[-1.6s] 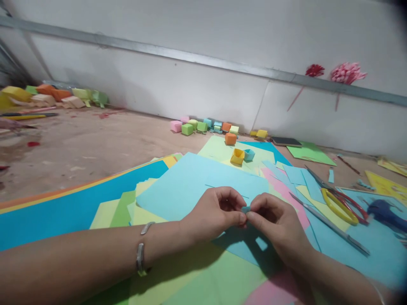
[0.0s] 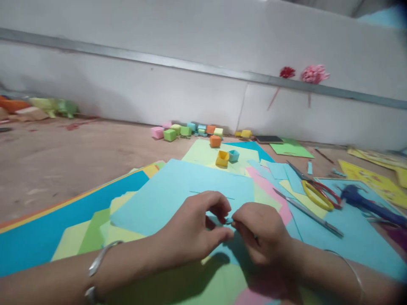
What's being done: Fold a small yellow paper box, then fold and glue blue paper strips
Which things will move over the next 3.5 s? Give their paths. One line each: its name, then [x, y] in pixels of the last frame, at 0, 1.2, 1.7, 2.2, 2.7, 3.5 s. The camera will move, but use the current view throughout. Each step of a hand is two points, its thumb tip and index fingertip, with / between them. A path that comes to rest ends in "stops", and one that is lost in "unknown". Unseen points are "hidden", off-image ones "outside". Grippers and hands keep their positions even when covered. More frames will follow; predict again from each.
pleated blue paper strip: [230, 222] hidden [225, 202] [228, 191] [239, 189] [245, 178]
left hand: [228, 230]/[228, 223] [235, 258]/[218, 260] [223, 215]/[226, 207] [217, 195]/[220, 190] [223, 221]/[231, 220] [205, 191]/[213, 182]
right hand: [238, 225]/[237, 237] [232, 239]/[234, 255] [238, 205]/[221, 196] [240, 195]/[233, 190] [257, 175]/[251, 172] [251, 180]/[246, 175]

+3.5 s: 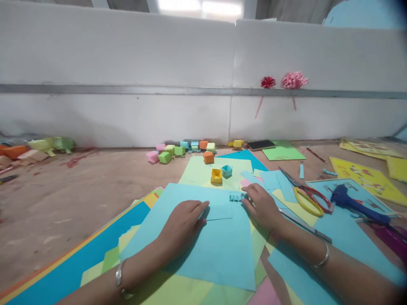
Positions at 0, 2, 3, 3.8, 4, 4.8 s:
long blue paper strip: [219, 213] [226, 255] [224, 274] [223, 257] [223, 246] [218, 232]
metal craft knife: [307, 226] [251, 262] [245, 284] [276, 252] [315, 237] [315, 237]
left hand: [202, 215]/[209, 204] [215, 236]/[214, 232] [225, 272]/[225, 261] [210, 239]/[217, 211] [205, 232]/[212, 216] [197, 229]/[197, 243]
right hand: [244, 197]/[239, 192] [270, 266]/[249, 263] [252, 288]/[248, 291] [276, 248]/[266, 248] [245, 252]/[237, 245] [238, 227]/[238, 239]

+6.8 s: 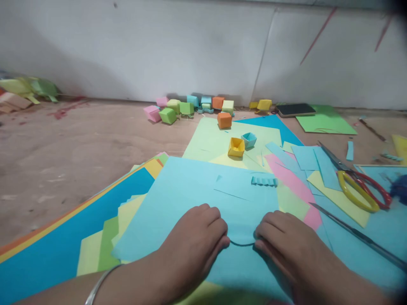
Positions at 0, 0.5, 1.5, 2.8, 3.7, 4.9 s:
long blue paper strip: [241, 236] [241, 235] [241, 231] [229, 231] [239, 229] [238, 231]
left hand: [228, 234]/[221, 244] [227, 232]/[219, 243] [218, 228]/[209, 228] [191, 244]/[181, 266] [221, 228]/[214, 224] [226, 225]/[219, 234]
right hand: [259, 236]/[263, 248] [255, 230]/[264, 242] [265, 230]/[267, 243] [273, 258]/[257, 243] [263, 232]/[259, 227] [252, 228]/[255, 236]

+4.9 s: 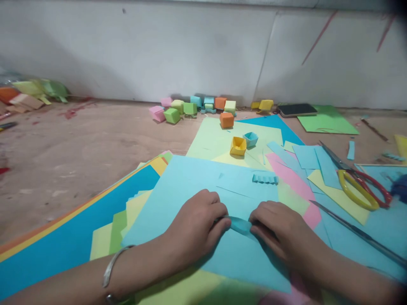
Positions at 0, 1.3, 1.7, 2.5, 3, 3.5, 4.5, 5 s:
long blue paper strip: [240, 225] [241, 224] [241, 222] [244, 225] [244, 225] [247, 225] [236, 228] [246, 235]
left hand: [228, 220]/[222, 228] [224, 228]/[224, 235] [222, 231]/[222, 240] [223, 226]/[223, 234] [229, 229]/[224, 242] [227, 230]/[222, 242] [209, 233]/[201, 242] [232, 234]/[238, 230]
right hand: [253, 223]/[255, 231] [260, 223]/[252, 229] [262, 225]/[251, 221] [260, 224]/[260, 235] [266, 234]/[256, 232] [273, 240]/[258, 218] [276, 241]/[259, 221] [265, 232]/[255, 229]

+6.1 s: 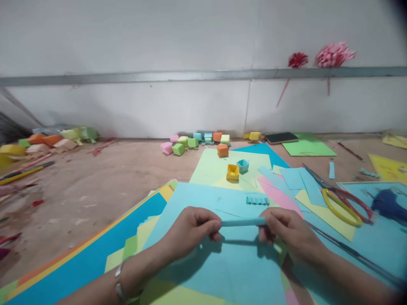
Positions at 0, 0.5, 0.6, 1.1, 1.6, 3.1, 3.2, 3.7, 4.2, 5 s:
long blue paper strip: [243, 222] [268, 250] [246, 240] [246, 235] [246, 233] [252, 229] [251, 231] [252, 229] [250, 233] [252, 233]
left hand: [222, 223]/[221, 236] [236, 226]/[245, 219] [238, 224]/[245, 214] [246, 229]/[243, 210] [245, 235]/[251, 227] [246, 228]/[244, 221] [244, 230]/[248, 224] [240, 229]/[247, 233] [242, 237]/[256, 236] [243, 237]/[257, 245]
right hand: [262, 221]/[263, 235] [266, 253]/[255, 252] [266, 256]/[250, 261] [254, 240]/[254, 244] [256, 232]/[255, 238] [264, 227]/[264, 239] [264, 228]/[266, 240] [265, 227]/[261, 234] [263, 228]/[259, 235] [262, 228]/[261, 238]

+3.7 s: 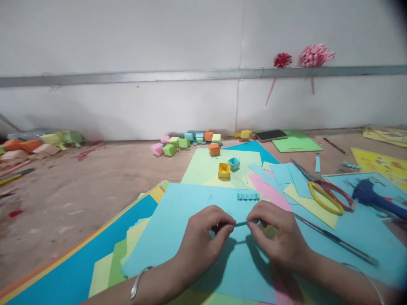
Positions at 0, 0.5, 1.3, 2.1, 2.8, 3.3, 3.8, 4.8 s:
long blue paper strip: [240, 224] [240, 227] [241, 228] [239, 223] [234, 218] [239, 219] [238, 222] [242, 218]
left hand: [229, 225]/[236, 228] [232, 232]/[245, 230] [233, 232]/[246, 238] [233, 228]/[242, 236] [233, 226]/[241, 225] [228, 217]/[236, 219] [230, 222]/[238, 224] [235, 222]/[241, 224]
right hand: [253, 221]/[249, 228] [251, 222]/[247, 228] [251, 222]/[249, 232] [245, 222]/[240, 228] [243, 224]/[230, 216] [245, 220]/[239, 224] [244, 222]/[240, 227] [243, 219]/[237, 222]

